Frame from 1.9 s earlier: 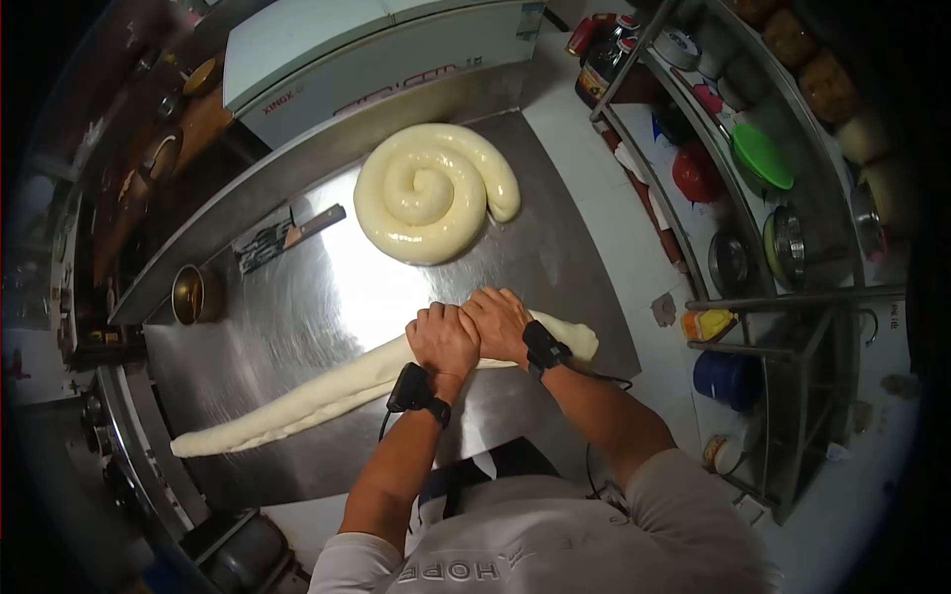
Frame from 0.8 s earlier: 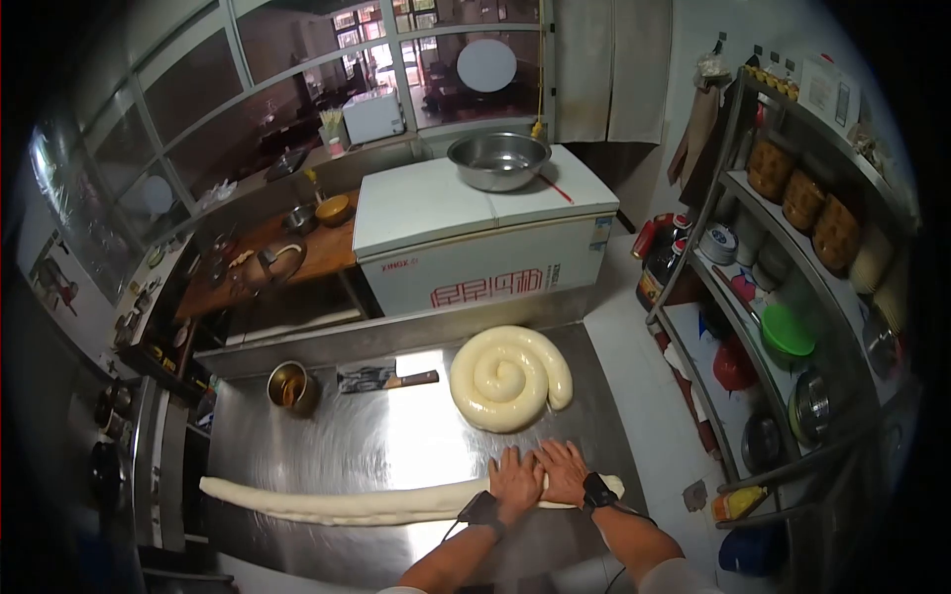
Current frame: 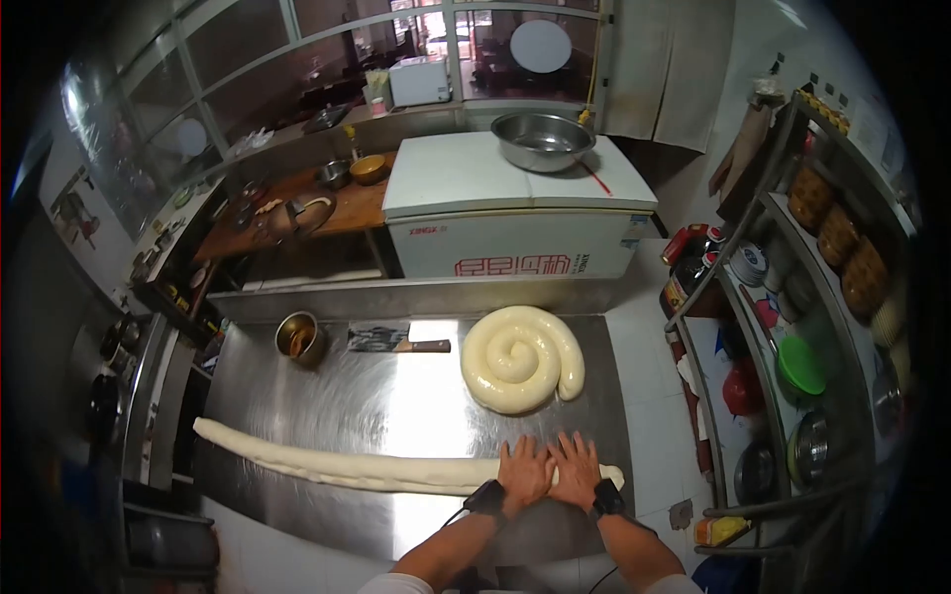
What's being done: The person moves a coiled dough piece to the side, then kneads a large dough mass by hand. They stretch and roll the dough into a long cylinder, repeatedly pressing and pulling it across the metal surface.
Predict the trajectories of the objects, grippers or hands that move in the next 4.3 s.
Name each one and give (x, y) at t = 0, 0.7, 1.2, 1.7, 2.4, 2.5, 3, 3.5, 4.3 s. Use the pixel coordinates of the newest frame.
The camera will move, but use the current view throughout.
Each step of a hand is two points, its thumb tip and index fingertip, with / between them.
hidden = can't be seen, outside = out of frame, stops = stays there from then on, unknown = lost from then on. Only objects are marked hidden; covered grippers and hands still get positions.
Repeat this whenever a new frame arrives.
long dough log: (409, 475) (394, 476) (394, 484) (411, 493) (341, 482) (319, 476) (298, 466) (306, 468) (310, 454)
left hand: (551, 460)/(544, 445) (525, 500)/(515, 462) (480, 503)/(472, 473) (513, 524)/(504, 479) (362, 494)/(375, 489) (330, 484)/(344, 480) (274, 456)/(290, 460) (272, 459)/(259, 452) (299, 429)/(295, 436)
right hand: (541, 481)/(552, 443) (538, 523)/(552, 481) (577, 532)/(572, 515) (579, 488)/(572, 470) (467, 534)/(471, 495) (443, 534)/(449, 492) (357, 503)/(359, 467) (347, 500)/(354, 458) (318, 472)/(345, 458)

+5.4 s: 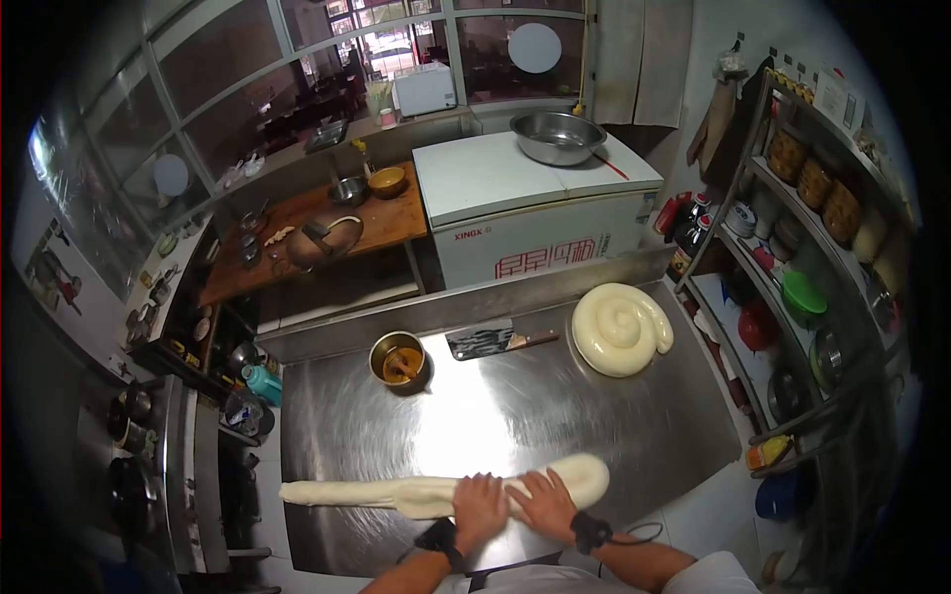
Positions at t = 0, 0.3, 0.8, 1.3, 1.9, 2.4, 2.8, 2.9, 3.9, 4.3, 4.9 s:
long dough log: (453, 496) (455, 479) (475, 491) (486, 463) (513, 468) (517, 473) (525, 460) (528, 451) (533, 452) (516, 477) (494, 471)
left hand: (505, 494)/(499, 481) (511, 456)/(506, 457) (536, 492)/(528, 480) (527, 414)/(520, 428) (566, 452)/(552, 442) (572, 452)/(564, 455) (577, 435)/(563, 436) (570, 415)/(558, 424) (580, 410)/(568, 423) (598, 469)/(592, 469) (588, 412)/(578, 426)
right hand: (514, 514)/(511, 487) (514, 475)/(513, 457) (537, 507)/(537, 478) (532, 432)/(532, 421) (559, 463)/(556, 452) (567, 475)/(572, 455) (570, 449)/(569, 442) (567, 434)/(568, 431) (580, 427)/(583, 430) (597, 498)/(593, 472) (583, 432)/(583, 432)

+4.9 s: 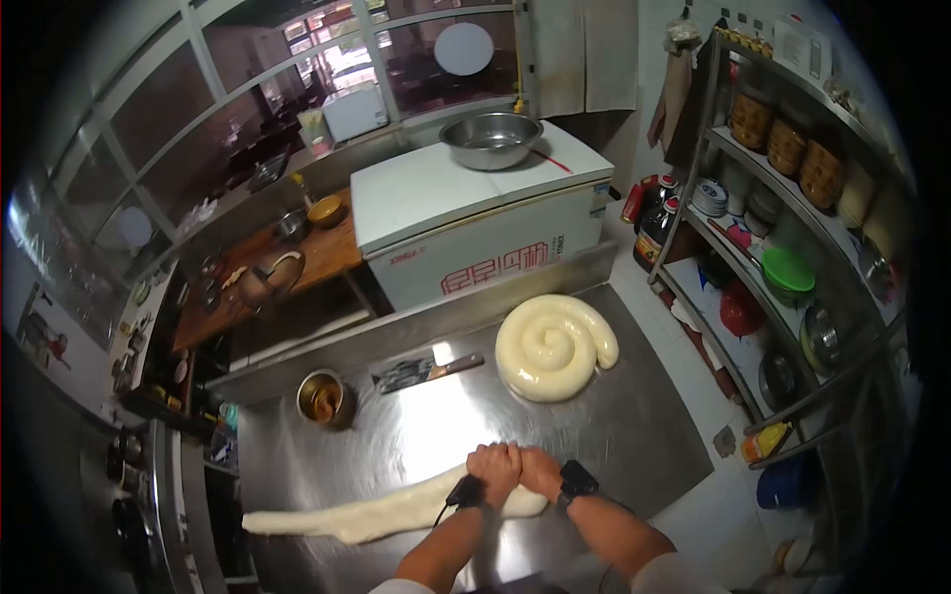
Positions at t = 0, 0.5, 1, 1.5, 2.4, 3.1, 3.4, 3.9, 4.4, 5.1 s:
long dough log: (416, 506) (395, 512) (391, 515) (388, 526) (342, 539) (371, 517) (393, 533) (398, 515) (391, 516) (359, 514)
left hand: (513, 445)/(506, 458) (511, 488)/(505, 488) (500, 475)/(493, 457) (362, 503)/(360, 506) (351, 541)/(346, 539) (363, 510)/(361, 514) (347, 523)/(347, 532) (347, 482)/(345, 491) (356, 500)/(352, 508) (235, 504)/(242, 514)
right hand: (512, 464)/(515, 463) (508, 501)/(512, 492) (505, 504)/(510, 476) (449, 539)/(446, 497) (382, 571)/(368, 532) (370, 515)/(379, 511) (348, 534)/(350, 527) (352, 504)/(358, 499) (357, 510)/(360, 508) (349, 511)/(359, 496)

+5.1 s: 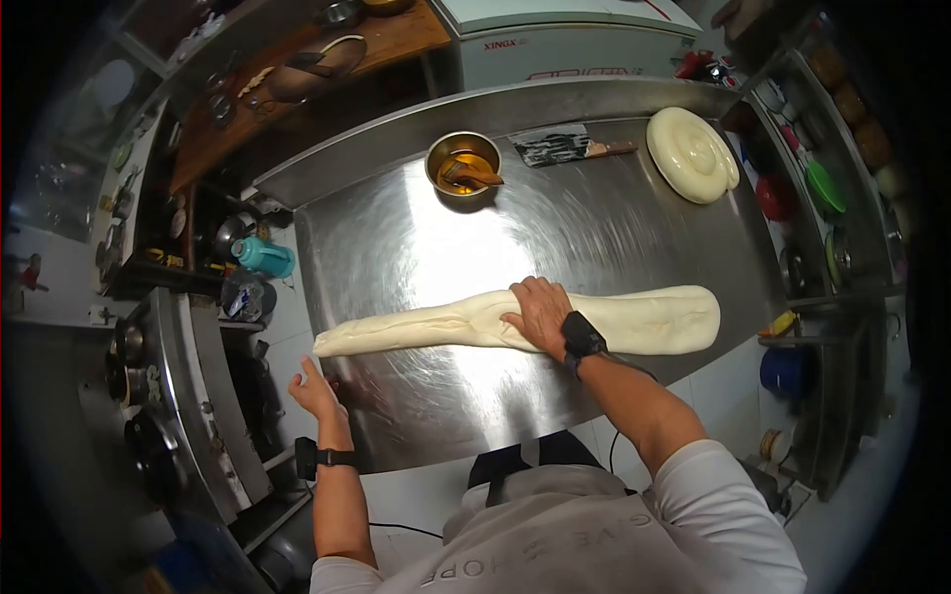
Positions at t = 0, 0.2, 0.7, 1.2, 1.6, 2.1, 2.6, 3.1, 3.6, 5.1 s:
long dough log: (520, 319) (527, 317) (564, 312) (610, 317) (609, 318) (603, 328) (600, 313) (600, 356) (593, 316) (599, 350)
left hand: (304, 355)/(311, 369) (318, 326)/(330, 339) (381, 337)/(368, 354) (660, 377)/(671, 346) (620, 312)/(607, 286) (629, 321)/(620, 295) (621, 265)/(607, 267) (633, 367)/(618, 354) (612, 258)/(596, 267) (590, 368)/(581, 349)
right hand: (506, 318)/(517, 296) (501, 309)/(515, 290) (514, 319)/(519, 284) (672, 345)/(661, 335) (691, 336)/(693, 319) (637, 325)/(641, 296) (629, 267)/(627, 270) (635, 376)/(634, 338) (614, 284)/(617, 282) (593, 371)/(586, 351)

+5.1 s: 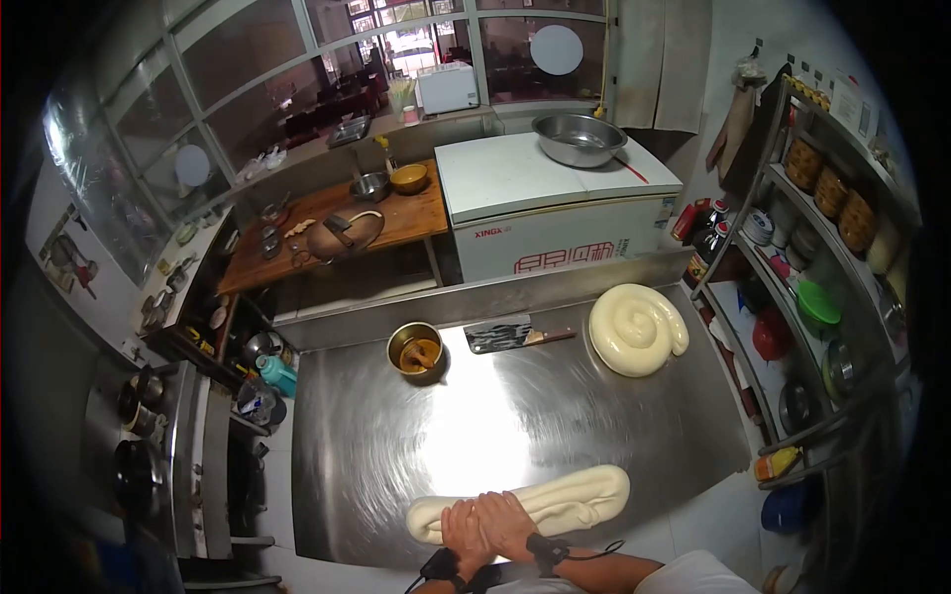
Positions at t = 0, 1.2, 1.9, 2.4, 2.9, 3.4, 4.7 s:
long dough log: (520, 509) (512, 493) (521, 471) (521, 471) (521, 471) (521, 471) (543, 536)
stainless steel work table: (513, 423) (513, 423) (513, 423) (489, 417) (503, 436) (504, 465) (514, 487)
left hand: (484, 519)/(477, 502) (467, 478)/(462, 475) (425, 568)/(435, 578) (373, 542)/(378, 533) (399, 585)/(405, 573) outside/(398, 586) (510, 551)/(500, 547)
right hand: (482, 520)/(479, 504) (461, 476)/(467, 473) (536, 502)/(545, 500) (649, 492)/(631, 488) (670, 507)/(659, 502) (666, 538)/(656, 533) (493, 568)/(503, 551)

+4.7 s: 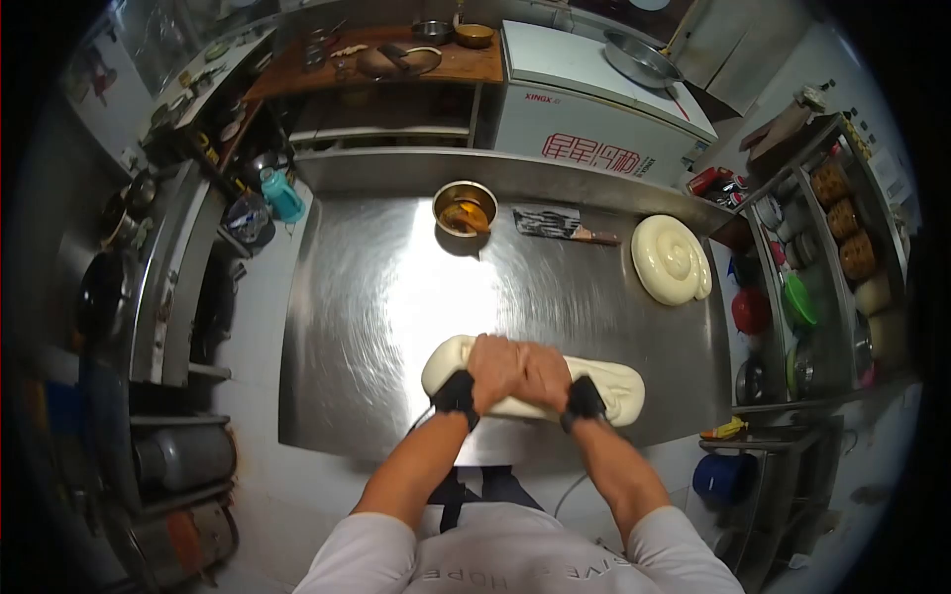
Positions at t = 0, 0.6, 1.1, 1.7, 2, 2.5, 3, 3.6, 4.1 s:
long dough log: (532, 380) (528, 393) (523, 406) (513, 388) (515, 385) (509, 401) (520, 389) (508, 389) (510, 400)
left hand: (525, 362)/(511, 359) (522, 323)/(504, 335) (501, 406)/(483, 401) (484, 331)/(478, 333) (477, 364)/(463, 363) (457, 359)/(453, 363) (465, 365)/(455, 365) (461, 350)/(453, 355) (529, 400)/(526, 390)
right hand: (504, 378)/(515, 362) (506, 349)/(516, 348) (501, 427)/(504, 407) (480, 349)/(486, 348) (474, 385)/(482, 360) (458, 371)/(464, 368) (468, 392)/(472, 376) (463, 371)/(464, 352) (519, 423)/(526, 393)

